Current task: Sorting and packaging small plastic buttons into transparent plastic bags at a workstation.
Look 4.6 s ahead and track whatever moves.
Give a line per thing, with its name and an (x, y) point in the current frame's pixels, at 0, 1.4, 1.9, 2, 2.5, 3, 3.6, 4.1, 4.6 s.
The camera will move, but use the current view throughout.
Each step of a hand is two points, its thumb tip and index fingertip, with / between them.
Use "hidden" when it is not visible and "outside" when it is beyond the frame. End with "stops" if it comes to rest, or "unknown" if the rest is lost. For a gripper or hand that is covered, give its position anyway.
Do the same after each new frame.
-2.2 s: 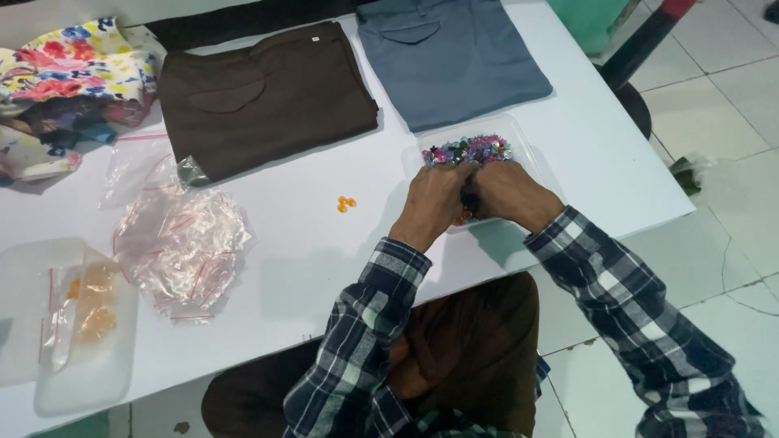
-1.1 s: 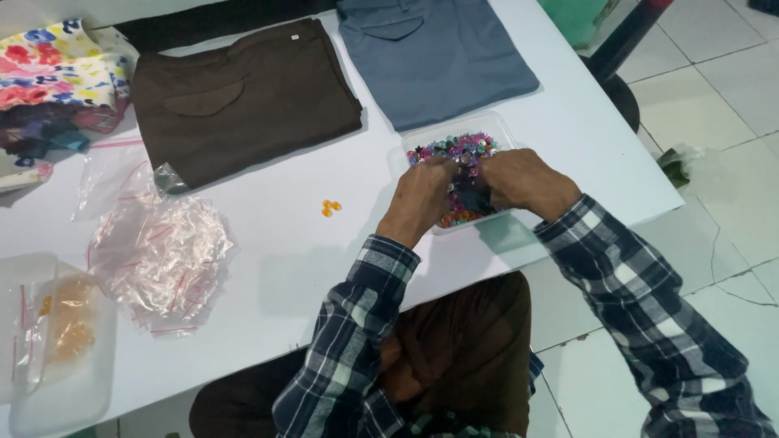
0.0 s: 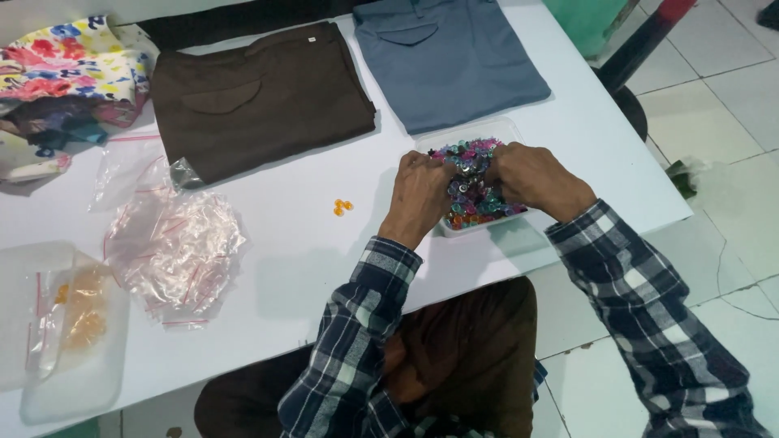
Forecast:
left hand: (439, 188)/(454, 175) (441, 191)/(451, 191) (442, 196)/(450, 193) (442, 196)/(450, 192) (438, 190)/(455, 167) (433, 186)/(455, 168) (460, 190)/(464, 173) (453, 179)/(461, 174) (457, 185)/(462, 176)
right hand: (507, 185)/(502, 181) (497, 162)/(486, 155) (491, 170)/(483, 162) (489, 187)/(476, 180) (472, 200)/(462, 199) (474, 210)/(465, 206) (468, 183)/(461, 175) (492, 170)/(481, 163) (478, 180)/(471, 171)

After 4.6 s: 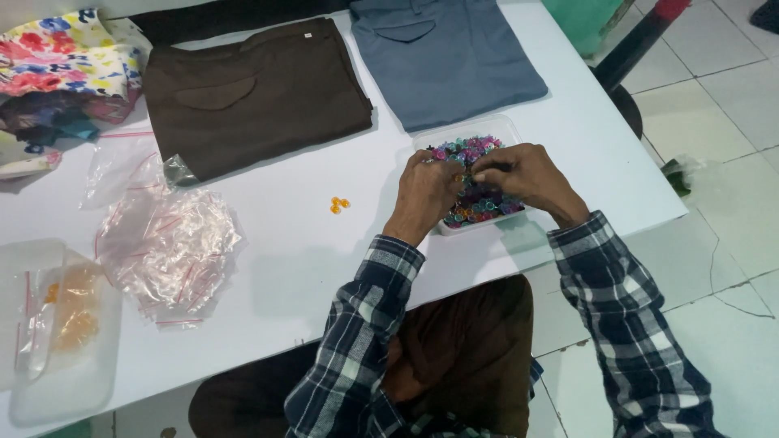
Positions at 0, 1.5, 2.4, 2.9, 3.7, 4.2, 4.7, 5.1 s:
left hand: (457, 182)/(462, 172) (370, 222)/(363, 215) (335, 224)/(329, 211) (409, 209)/(411, 203) (444, 190)/(455, 176) (379, 233)/(378, 221) (333, 233)/(323, 209) (331, 227)/(328, 203)
right hand: (478, 176)/(471, 167) (364, 221)/(361, 210) (348, 220)/(345, 206) (444, 195)/(448, 185) (469, 182)/(458, 175) (381, 233)/(376, 221) (347, 226)/(350, 201) (343, 223)/(339, 202)

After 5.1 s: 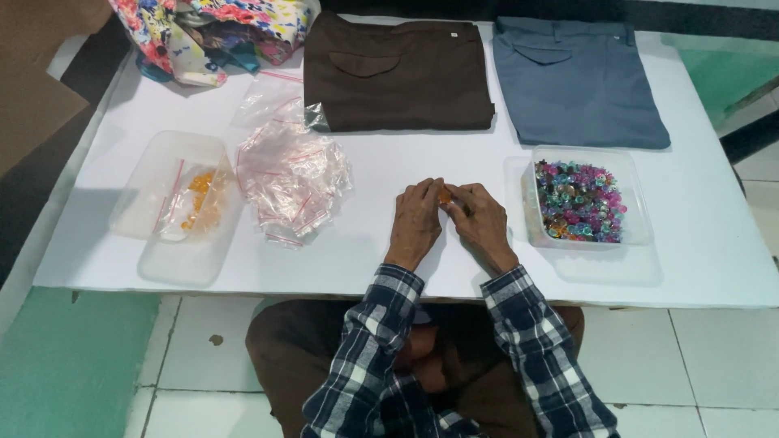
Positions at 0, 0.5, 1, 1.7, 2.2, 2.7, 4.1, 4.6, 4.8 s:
small clear zip bag: hidden hidden hidden hidden hidden (281, 160) (407, 175) (425, 190) (425, 189)
left hand: (435, 205)/(441, 183) (433, 204)/(436, 182) (434, 207)/(434, 182) (371, 199)/(373, 186) (281, 178)/(266, 164) (288, 189)/(276, 172) (389, 193)/(389, 184) (413, 203)/(408, 200) (411, 196)/(404, 194)
right hand: (446, 204)/(447, 186) (443, 204)/(448, 186) (441, 206)/(448, 186) (396, 202)/(390, 193) (281, 160)/(256, 140) (283, 161)/(287, 164) (429, 159)/(422, 159) (454, 184)/(449, 182) (440, 192)/(455, 171)

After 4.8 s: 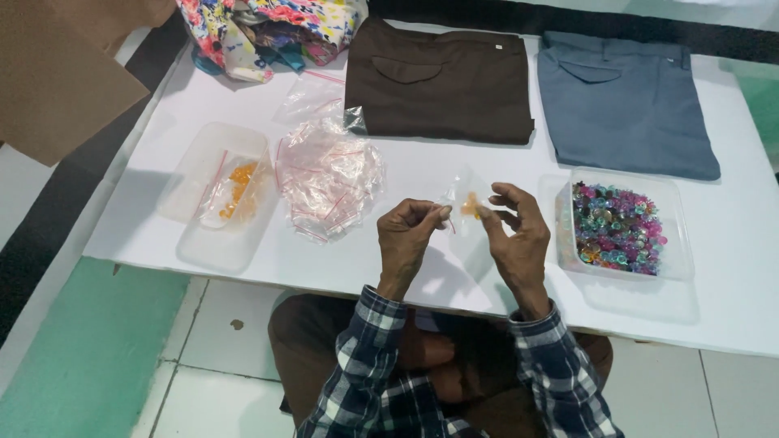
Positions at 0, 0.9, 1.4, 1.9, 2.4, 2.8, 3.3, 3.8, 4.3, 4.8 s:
small clear zip bag: (464, 202) (454, 194) (456, 196) (453, 206) (450, 198) (422, 183) (432, 195) (451, 215) (467, 237) (464, 238)
left hand: (450, 208)/(442, 206) (448, 215)/(451, 209) (444, 212)/(447, 200) (450, 213)/(448, 199) (440, 209)/(441, 196) (446, 201)/(439, 171) (434, 206)/(429, 210) (455, 218)/(439, 190) (450, 252)/(472, 233) (457, 254)/(462, 249)
right hand: (479, 207)/(496, 187) (466, 218)/(463, 203) (463, 221)/(466, 201) (461, 219)/(459, 192) (464, 211)/(464, 196) (452, 204)/(439, 198) (448, 201)/(438, 187) (477, 221)/(456, 217) (501, 239)/(475, 236) (501, 241)/(474, 240)

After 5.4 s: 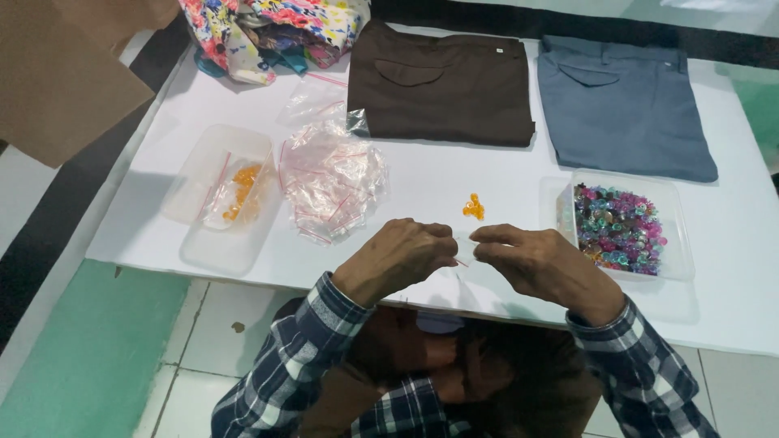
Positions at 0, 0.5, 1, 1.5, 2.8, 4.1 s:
small cluster of orange buttons: (473, 208) (473, 208) (473, 206) (478, 208) (470, 210) (434, 224)
small clear zip bag: (463, 251) (457, 215) (449, 219) (445, 220) (436, 220) (438, 214)
left hand: (454, 263)/(459, 255) (445, 229)/(453, 204) (444, 231)/(445, 206) (445, 227)/(449, 202) (435, 219)/(442, 195) (434, 214)/(438, 190)
right hand: (488, 256)/(470, 258) (497, 213)/(491, 195) (482, 218)/(482, 206) (488, 215)/(487, 200) (484, 202)/(481, 185) (468, 215)/(466, 207)

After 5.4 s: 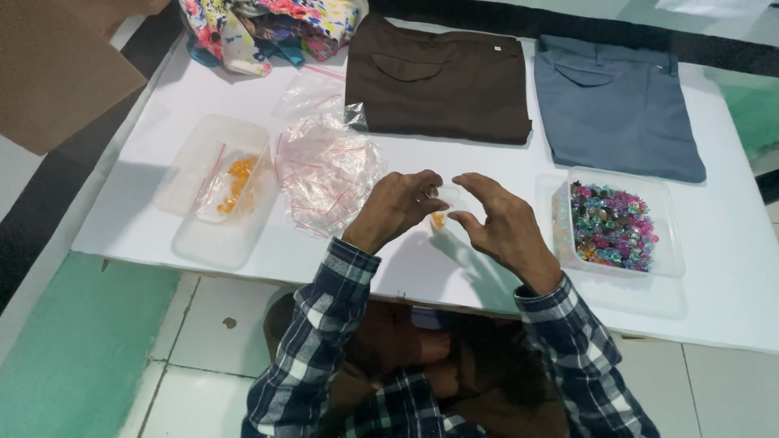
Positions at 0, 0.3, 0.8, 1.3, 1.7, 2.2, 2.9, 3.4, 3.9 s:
small cluster of orange buttons: (438, 220) (454, 220) (444, 222) (423, 233) (388, 234) (247, 174) (229, 171) (241, 170) (245, 174)
small clear zip bag: (442, 211) (455, 209) (446, 213) (424, 225) (388, 225) (235, 162) (223, 167) (237, 168) (241, 172)
left hand: (441, 207)/(442, 184) (458, 210)/(451, 185) (445, 204)/(444, 191) (433, 218)/(435, 205) (397, 210)/(398, 207) (207, 141)/(200, 138) (205, 164)/(204, 158) (236, 179)/(238, 176) (240, 182)/(241, 177)
right hand: (454, 211)/(455, 175) (466, 208)/(469, 181) (463, 204)/(460, 198) (440, 213)/(438, 210) (409, 210)/(403, 201) (258, 170)/(262, 167) (220, 170)/(240, 177) (239, 171)/(241, 170) (242, 165)/(243, 160)

